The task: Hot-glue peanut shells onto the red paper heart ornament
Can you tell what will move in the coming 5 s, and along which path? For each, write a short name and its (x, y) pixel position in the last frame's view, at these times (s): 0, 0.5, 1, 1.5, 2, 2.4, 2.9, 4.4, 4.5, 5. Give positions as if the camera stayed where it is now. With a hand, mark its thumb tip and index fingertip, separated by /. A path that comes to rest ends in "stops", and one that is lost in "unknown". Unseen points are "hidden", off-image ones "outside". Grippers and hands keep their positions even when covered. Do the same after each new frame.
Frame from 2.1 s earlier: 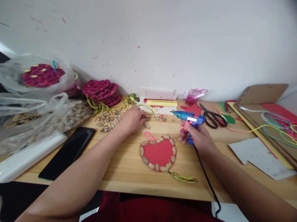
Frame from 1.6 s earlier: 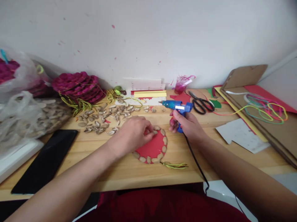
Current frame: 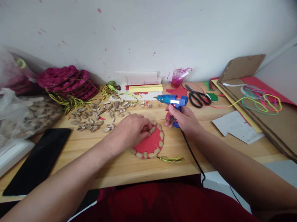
left hand: (147, 131)/(149, 131) (145, 126)/(146, 127) (150, 127)/(155, 132) (150, 131)/(150, 132) (151, 129)/(147, 132) (149, 126)/(145, 128) (147, 129)/(148, 129) (143, 126)/(145, 127) (140, 125)/(142, 126) (136, 123)/(137, 125)

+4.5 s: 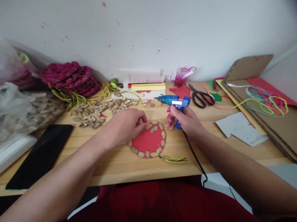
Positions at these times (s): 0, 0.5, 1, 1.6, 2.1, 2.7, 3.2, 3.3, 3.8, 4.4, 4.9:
blue hot glue gun: (176, 104) (177, 104) (177, 104) (177, 104) (177, 104) (177, 104) (177, 104) (176, 104) (177, 104) (194, 102) (189, 112)
tan peanut shell: (154, 129) (154, 129) (154, 129) (154, 129) (154, 129) (154, 129) (157, 130) (157, 130) (156, 130) (145, 101) (146, 102)
left hand: (143, 123)/(144, 125) (138, 122)/(139, 124) (144, 125)/(145, 126) (147, 122)/(148, 125) (147, 119)/(145, 123) (142, 113)/(142, 118) (152, 129)/(155, 131) (152, 130)/(154, 131) (152, 130)/(153, 131) (147, 102)/(141, 106) (147, 102)/(143, 107)
right hand: (169, 106)/(169, 112) (169, 106)/(169, 112) (169, 106)/(169, 112) (170, 106)/(169, 112) (170, 106)/(169, 113) (170, 106)/(169, 112) (170, 106)/(169, 113) (169, 106)/(169, 113) (170, 106)/(169, 114) (191, 104)/(179, 115) (182, 117)/(174, 127)

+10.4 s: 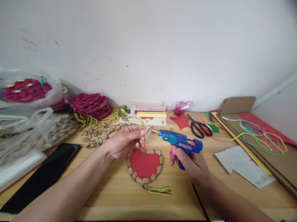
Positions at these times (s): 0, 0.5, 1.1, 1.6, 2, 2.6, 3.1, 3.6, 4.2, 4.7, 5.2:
blue hot glue gun: (182, 143) (182, 148) (179, 149) (178, 149) (178, 149) (179, 149) (180, 149) (179, 149) (176, 137) (172, 138) (169, 140)
tan peanut shell: (148, 133) (148, 130) (148, 131) (148, 131) (147, 131) (147, 131) (146, 131) (147, 130) (158, 151) (156, 157) (156, 157)
left hand: (148, 133)/(145, 135) (147, 131)/(144, 133) (148, 131)/(145, 133) (148, 131)/(146, 132) (147, 130)/(146, 132) (147, 131)/(144, 133) (147, 130)/(144, 132) (147, 130)/(144, 134) (154, 149)/(154, 149) (155, 157)/(153, 158) (155, 159)/(152, 160)
right hand: (177, 148)/(173, 159) (176, 152)/(172, 160) (173, 155)/(170, 164) (172, 154)/(171, 164) (173, 154)/(171, 164) (173, 154)/(171, 164) (173, 154)/(172, 164) (173, 154)/(171, 164) (169, 139)/(170, 149) (164, 149)/(167, 150) (163, 157)/(165, 150)

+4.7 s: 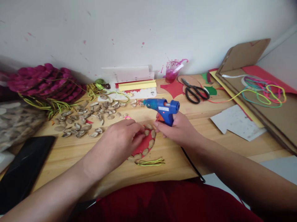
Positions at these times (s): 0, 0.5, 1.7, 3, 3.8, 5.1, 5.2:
blue hot glue gun: (163, 109) (160, 111) (157, 114) (157, 114) (159, 114) (167, 101) (166, 102)
left hand: (145, 133)/(144, 134) (145, 135)/(143, 136) (145, 135)/(142, 136) (139, 134)/(147, 133) (145, 142)/(147, 138) (147, 142)/(149, 139) (147, 141)/(148, 138)
right hand: (154, 123)/(158, 123) (154, 131)/(156, 124) (153, 132)/(153, 118) (152, 133)/(152, 115) (152, 129)/(151, 120) (155, 113)/(162, 120) (154, 113)/(161, 118)

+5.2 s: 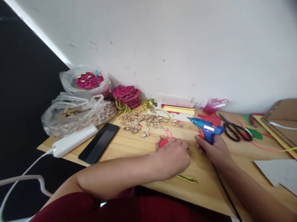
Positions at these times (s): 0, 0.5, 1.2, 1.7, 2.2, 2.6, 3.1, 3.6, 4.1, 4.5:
tan peanut shell: hidden hidden hidden hidden hidden (153, 135) (155, 135) (168, 144) (168, 143) (167, 142)
left hand: (185, 157)/(184, 155) (175, 147)/(186, 149) (180, 158)/(184, 154) (147, 116)/(148, 116) (152, 129)/(154, 129) (150, 127)/(152, 129) (152, 133)/(154, 135) (169, 143)/(167, 146) (168, 142)/(167, 145) (166, 139)/(167, 141)
right hand: (195, 136)/(200, 142) (195, 135)/(200, 133) (194, 136)/(200, 139) (193, 137)/(200, 140) (194, 136)/(200, 140) (194, 136)/(200, 141) (193, 137)/(200, 140) stops

